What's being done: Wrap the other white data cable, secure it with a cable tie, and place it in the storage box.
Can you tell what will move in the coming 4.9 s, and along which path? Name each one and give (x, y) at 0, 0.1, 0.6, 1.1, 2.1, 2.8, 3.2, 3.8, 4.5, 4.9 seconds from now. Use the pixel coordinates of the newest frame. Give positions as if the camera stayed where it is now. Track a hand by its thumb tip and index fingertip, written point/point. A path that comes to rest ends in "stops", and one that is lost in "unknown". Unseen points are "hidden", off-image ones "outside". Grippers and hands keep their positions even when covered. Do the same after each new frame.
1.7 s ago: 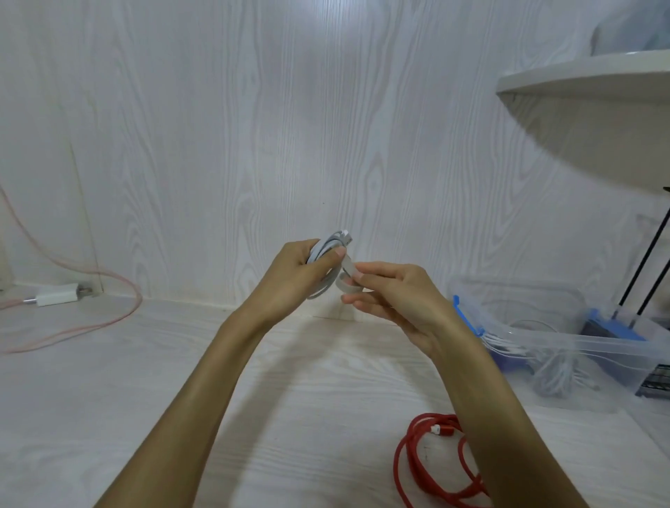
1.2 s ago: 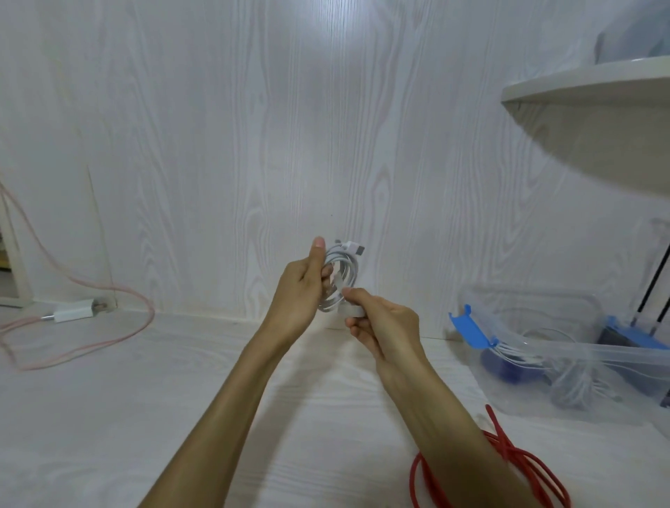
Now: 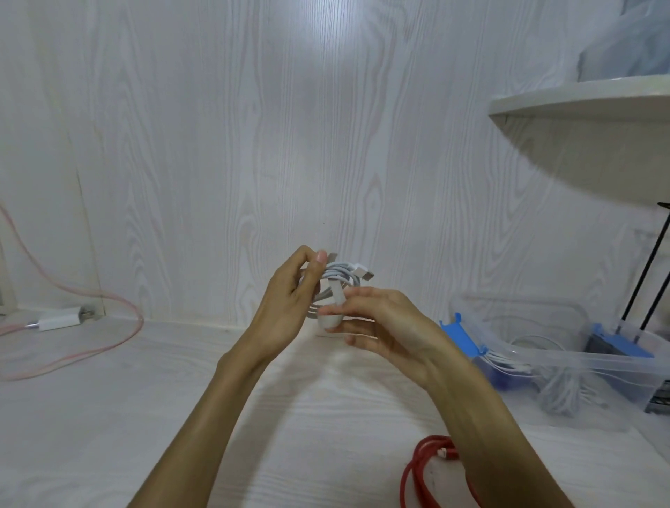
coiled white USB cable: (335, 283) (336, 285) (348, 309) (359, 319) (371, 333) (370, 309) (366, 323) (365, 375) (365, 371) (368, 370)
grey cable tie: (334, 307) (339, 304) (375, 268) (373, 271) (382, 309) (363, 271) (369, 290) hidden hidden hidden
left hand: (327, 252)/(322, 281) (327, 250)/(323, 279) (345, 259)/(343, 290) (359, 270)/(343, 294) (379, 315)/(372, 317) (357, 269)/(379, 278) (363, 275)/(368, 304) (357, 367)/(341, 346) (350, 363)/(342, 371) (349, 364)/(338, 346)
right hand: (327, 307)/(325, 296) (332, 310)/(343, 290) (370, 273)/(358, 262) (370, 270)/(366, 257) (378, 289)/(368, 310) (361, 280)/(363, 271) (370, 276)/(364, 266) (371, 350)/(377, 351) (380, 357)/(389, 355) (421, 386)/(408, 380)

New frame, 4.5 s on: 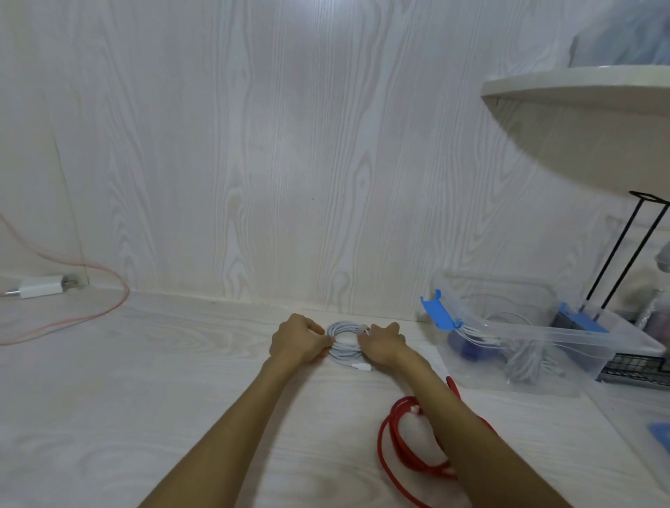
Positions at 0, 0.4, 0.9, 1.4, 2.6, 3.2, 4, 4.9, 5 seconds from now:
coiled white USB cable: (349, 344) (351, 342) (355, 349) (351, 340) (566, 236) (579, 263) (586, 246) (610, 271) (598, 271)
grey cable tie: hidden hidden hidden hidden (583, 216) hidden hidden (574, 248) (567, 246)
coiled white USB cable: (526, 360) (526, 360) (526, 360) (526, 360) (526, 360) (517, 366) (530, 279) (487, 270) (501, 271)
left hand: (334, 335)/(326, 342) (333, 336)/(324, 319) (329, 328)/(335, 310) (342, 336)/(332, 341) (546, 262)/(559, 266) (539, 337)/(518, 330) (519, 269)/(527, 266) (483, 248)/(492, 253) (503, 254)/(497, 253)
right hand: (363, 331)/(372, 329) (400, 357)/(388, 351) (438, 345)/(425, 341) (359, 365)/(351, 339) (575, 243)/(554, 240) (566, 279)/(589, 284) (553, 257)/(571, 267) (585, 243)/(572, 260) (570, 240)/(571, 255)

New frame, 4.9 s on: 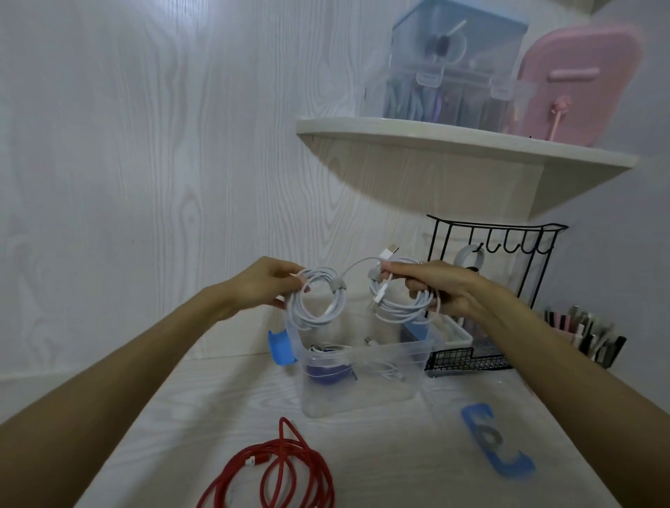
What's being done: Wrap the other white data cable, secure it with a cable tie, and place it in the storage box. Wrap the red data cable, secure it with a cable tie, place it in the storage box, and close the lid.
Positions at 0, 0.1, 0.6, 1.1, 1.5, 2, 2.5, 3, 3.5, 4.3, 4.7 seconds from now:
coiled white USB cable: (401, 290) (394, 291) (355, 276) (369, 254) (352, 262) (344, 270) (351, 272) (362, 314) (371, 341) (372, 345) (376, 355)
grey cable tie: (375, 272) (370, 271) hidden hidden hidden hidden (360, 250) (358, 296) hidden hidden hidden
coiled white USB cable: (317, 297) (330, 296) (343, 299) (343, 290) (335, 270) (340, 278) (346, 276) (360, 318) (369, 345) (371, 350) (375, 361)
left hand: (305, 279)/(316, 282) (322, 283)/(322, 281) (348, 267)/(354, 293) (330, 278)/(353, 288) (345, 246)/(352, 256) (327, 238)/(341, 256) (360, 288)/(347, 248) (369, 335)/(349, 307) (356, 355)/(349, 328) (360, 349)/(355, 346) (360, 324)/(350, 316)
right hand: (379, 268)/(377, 282) (371, 265)/(374, 278) (330, 298)/(353, 290) (365, 222)/(374, 272) (327, 285)/(325, 280) (337, 247)/(333, 252) (376, 253)/(369, 254) (371, 295)/(367, 310) (378, 325)/(382, 325) (378, 351)/(380, 341) (394, 337)/(391, 328)

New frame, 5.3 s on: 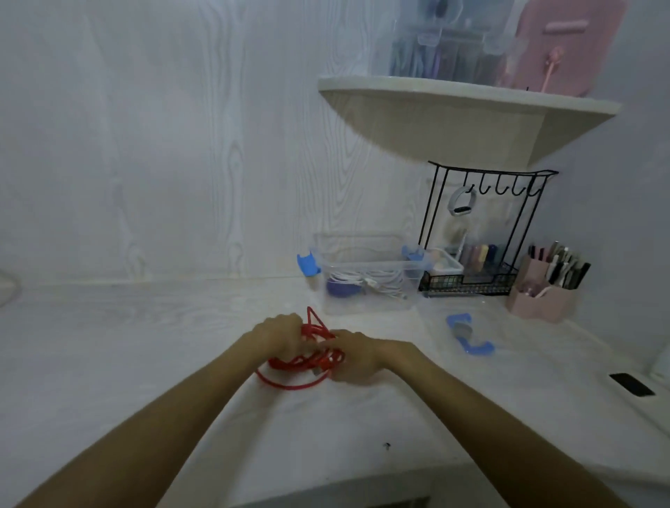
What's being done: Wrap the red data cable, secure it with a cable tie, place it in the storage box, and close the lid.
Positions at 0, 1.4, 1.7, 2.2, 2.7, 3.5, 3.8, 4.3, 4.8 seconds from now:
red data cable: (301, 354) (265, 334) (255, 344) (246, 386) (254, 363) (301, 366) (291, 362) (288, 367) (295, 325)
left hand: (321, 340)/(295, 337) (241, 224)/(242, 231) (210, 189)/(222, 173) (180, 218)/(208, 236) (162, 187)/(171, 171) (269, 252)/(246, 282) (228, 237)/(202, 250) (131, 195)/(112, 213) (162, 238)/(122, 254)
right hand: (322, 372)/(312, 348) (344, 249)/(337, 267) (273, 246)/(263, 265) (214, 279)/(211, 289) (231, 208)/(241, 211) (258, 223)/(284, 251) (229, 226)/(248, 259) (236, 347)/(235, 356) (169, 235)/(193, 217)

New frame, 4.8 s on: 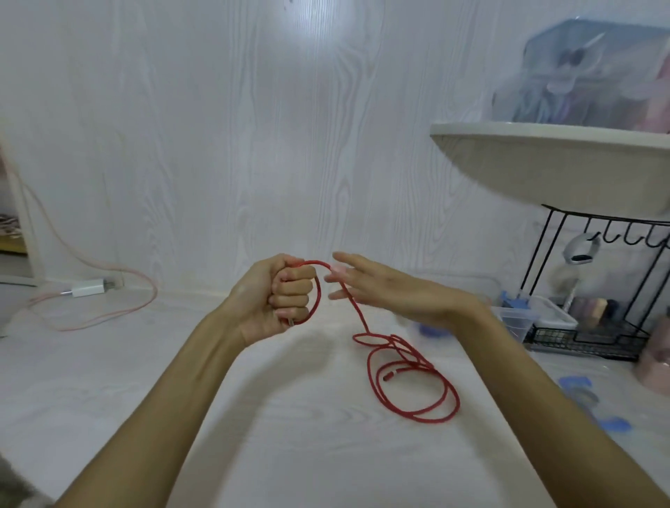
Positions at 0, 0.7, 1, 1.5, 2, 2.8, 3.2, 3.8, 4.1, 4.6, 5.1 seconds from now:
red data cable: (393, 361) (371, 394) (353, 402) (374, 465) (414, 373) (370, 428) (455, 432) (413, 344) (356, 311) (340, 311) (347, 304)
left hand: (306, 266)/(281, 278) (348, 258)/(380, 252) (336, 241)/(357, 232) (333, 322)/(337, 331) (375, 251)/(369, 269) (340, 324)/(340, 327) (393, 330)/(367, 339) (339, 245)/(317, 250) (353, 260)/(330, 258) (340, 269)/(320, 267) (336, 270)/(323, 273)
right hand: (328, 267)/(328, 249) (346, 260)/(321, 298) (327, 300)/(317, 341) (350, 364)/(340, 382) (384, 256)/(379, 271) (351, 367)/(353, 377) (392, 335)/(384, 340) (400, 353)/(409, 325) (354, 291)/(347, 288) (339, 304)/(342, 287) (383, 263)/(392, 289)

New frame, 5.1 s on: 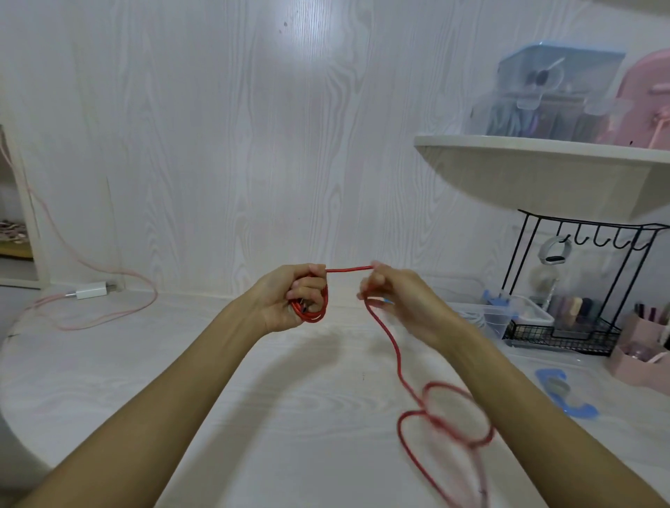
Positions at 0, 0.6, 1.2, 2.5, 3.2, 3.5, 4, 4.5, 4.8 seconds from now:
red data cable: (335, 299) (345, 314) (369, 325) (394, 347) (399, 310) (358, 276) (321, 294) (328, 296) (312, 324)
left hand: (325, 269)/(313, 271) (341, 253)/(347, 238) (359, 321)/(332, 342) (360, 298)/(351, 326) (376, 288)/(359, 302) (310, 250)/(321, 261) (320, 248)/(331, 262) (339, 244)/(351, 256) (323, 274)/(324, 288)
right hand: (368, 262)/(374, 284) (332, 311)/(319, 321) (360, 324)/(399, 334) (370, 349)/(389, 366) (403, 317)/(401, 296) (421, 281)/(414, 292) (377, 296)/(376, 314) (298, 358)/(267, 382) (377, 286)/(368, 304)

